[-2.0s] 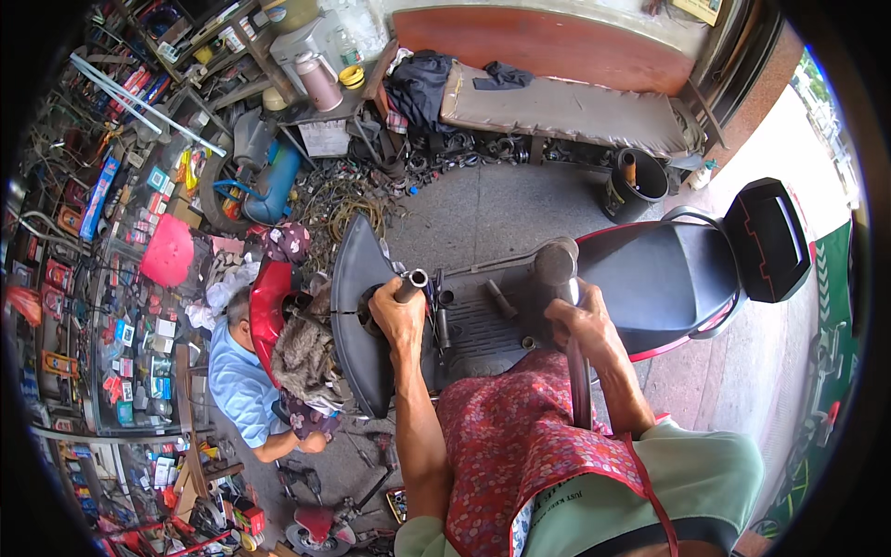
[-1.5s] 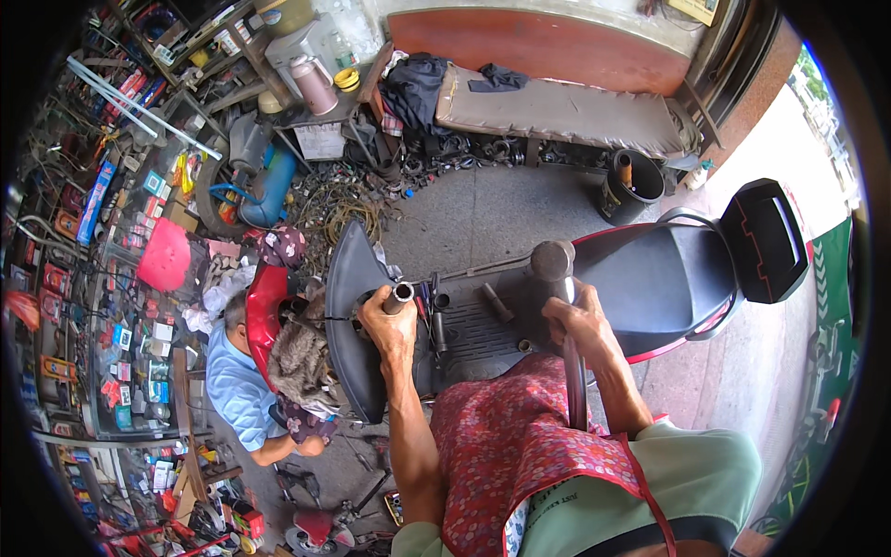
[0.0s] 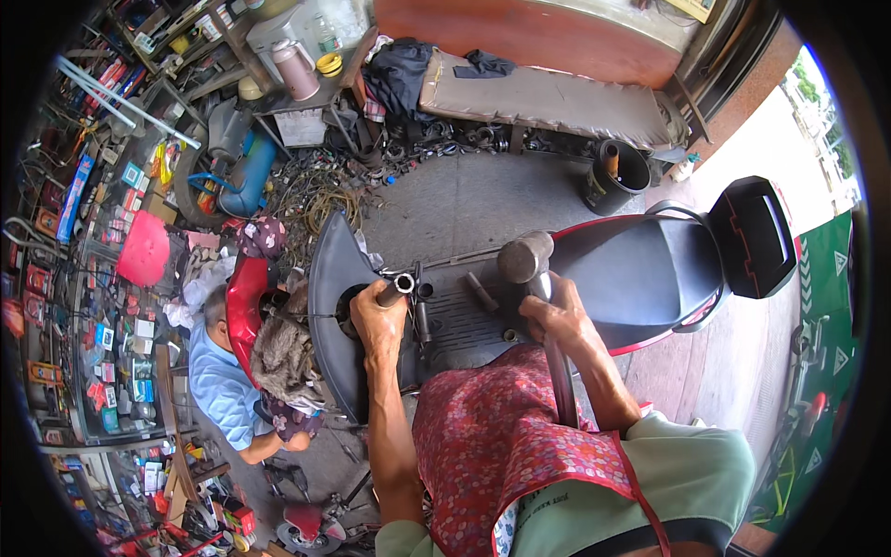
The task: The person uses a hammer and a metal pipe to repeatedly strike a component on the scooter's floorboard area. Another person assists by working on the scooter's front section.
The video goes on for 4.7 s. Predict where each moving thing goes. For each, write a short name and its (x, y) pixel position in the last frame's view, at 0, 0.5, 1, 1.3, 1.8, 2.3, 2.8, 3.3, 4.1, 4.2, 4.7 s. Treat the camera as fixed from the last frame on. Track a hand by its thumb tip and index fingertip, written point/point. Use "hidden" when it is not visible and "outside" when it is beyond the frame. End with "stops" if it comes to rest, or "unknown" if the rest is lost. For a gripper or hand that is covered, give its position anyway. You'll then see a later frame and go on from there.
steel sledgehammer: (528, 263) (418, 286) (593, 223) (448, 268) (570, 258) (540, 284) (528, 322) (526, 341) (528, 338) (528, 339) (498, 299)
long hollow metal pipe: (390, 294) (392, 292) (395, 291) (391, 287) (403, 290) (396, 303) (385, 308) (375, 305) (375, 294) stops
left hand: (391, 287)/(384, 301) (396, 289)/(387, 297) (396, 288)/(387, 300) (390, 286)/(384, 295) (400, 273)/(392, 293) (400, 275)/(389, 304) (389, 279)/(379, 307) (379, 280)/(375, 297) (375, 263)/(376, 298) (376, 263)/(376, 298) (385, 271)/(378, 297)
right hand: (526, 301)/(524, 292) (451, 326)/(449, 297) (510, 283)/(514, 240) (466, 319)/(462, 297) (548, 298)/(549, 291) (537, 326)/(539, 314) (535, 358)/(539, 355) (534, 374)/(540, 372) (533, 372)/(538, 371) (534, 372)/(539, 372) (510, 337)/(510, 316)

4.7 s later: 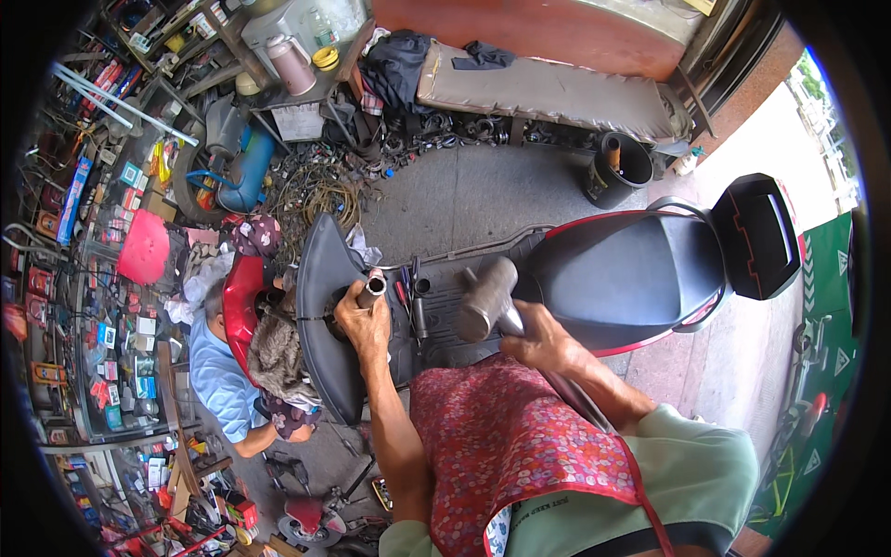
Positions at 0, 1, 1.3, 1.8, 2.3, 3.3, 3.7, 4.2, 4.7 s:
steel sledgehammer: (490, 301) (424, 271) (646, 179) (460, 252) (523, 294) (503, 303) (505, 324) (509, 342) (510, 345)
long hollow metal pipe: (369, 295) (384, 284) (385, 290) (373, 291) (368, 286) (366, 290) (362, 296) (360, 303) (374, 258)
left hand: (376, 272)/(369, 298) (390, 266)/(386, 280) (384, 278)/(378, 297) (375, 278)/(372, 298) (371, 272)/(366, 290) (367, 267)/(361, 300) (363, 274)/(363, 290) (361, 282)/(361, 297) (377, 251)/(371, 270)
right hand: (502, 341)/(503, 318) (446, 314)/(444, 277) (557, 232)/(561, 167) (476, 310)/(465, 277) (510, 343)/(513, 329) (509, 352)/(508, 335) (513, 369)/(513, 356) (518, 381)/(520, 370) (519, 380)/(522, 370)

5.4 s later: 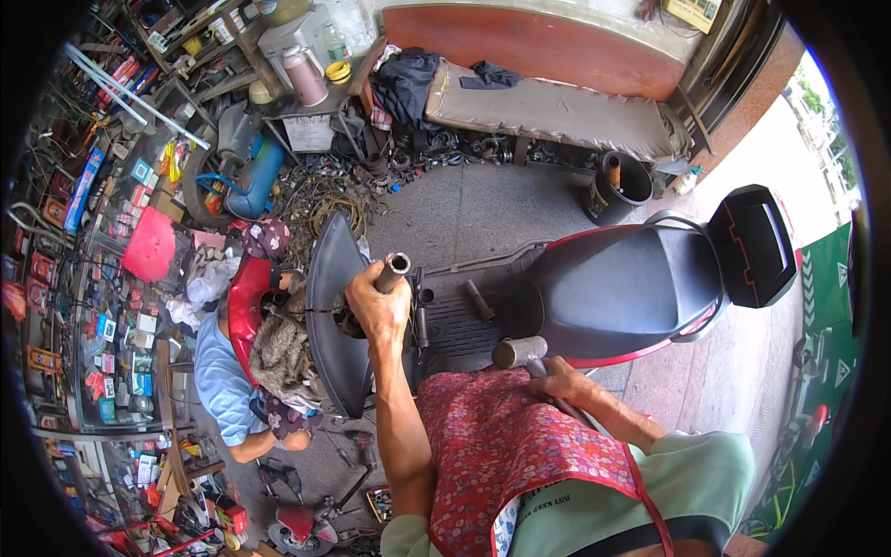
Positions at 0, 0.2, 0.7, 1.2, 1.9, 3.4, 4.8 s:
steel sledgehammer: (522, 354) (521, 353) (521, 355) (516, 354) (478, 300) (500, 280) (567, 292)
long hollow metal pipe: (388, 278) (385, 282) (382, 289) (381, 302) (372, 303) (382, 289) (390, 308)
left hand: (391, 267)/(384, 283) (388, 267)/(383, 287) (386, 269)/(380, 294) (386, 273)/(380, 303) (376, 283)/(371, 296) (378, 266)/(378, 288) (387, 274)/(387, 304)
right hand: (527, 389)/(532, 383) (528, 388)/(533, 384) (526, 388)/(531, 384) (524, 387)/(527, 384) (495, 340)/(493, 316) (507, 327)/(505, 310) (569, 316)/(573, 307)

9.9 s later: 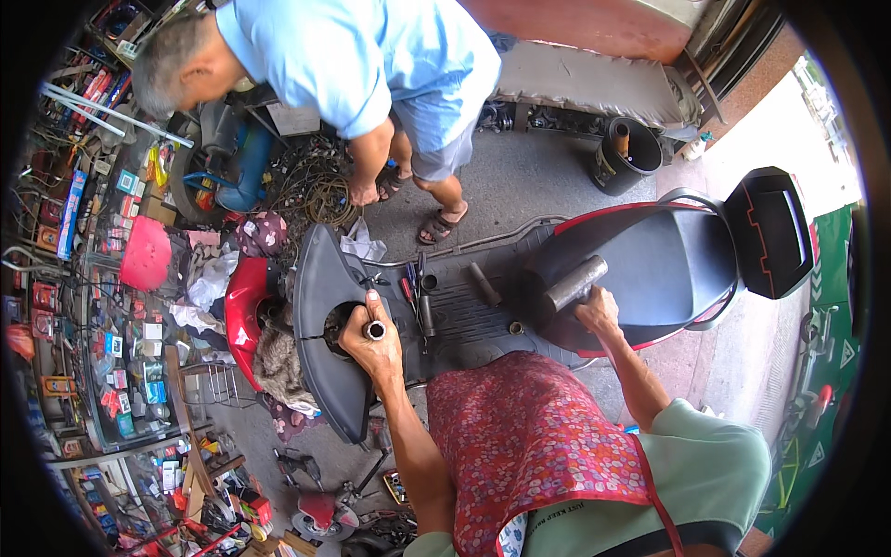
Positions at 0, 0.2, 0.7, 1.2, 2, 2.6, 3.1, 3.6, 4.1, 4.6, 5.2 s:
long hollow metal pipe: (372, 331) (371, 332) (370, 332) (370, 331) (369, 329) (370, 329) (370, 329) (370, 329) (370, 330) (370, 331) (362, 299)

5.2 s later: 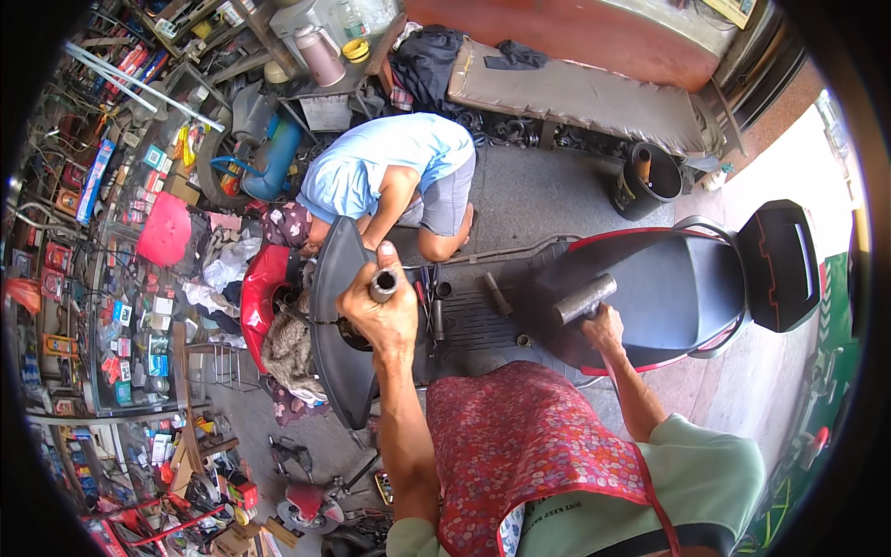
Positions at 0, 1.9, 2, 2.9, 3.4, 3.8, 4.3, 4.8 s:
long hollow metal pipe: (380, 288) (424, 326) (419, 323) (406, 313) (393, 314) (400, 326) (399, 320) (373, 315)
left hand: (387, 245)/(386, 288) (440, 281)/(413, 326) (430, 279)/(408, 325) (410, 282)/(398, 317) (394, 287)/(387, 319) (400, 297)/(389, 326) (404, 297)/(391, 321) (377, 301)/(370, 319)

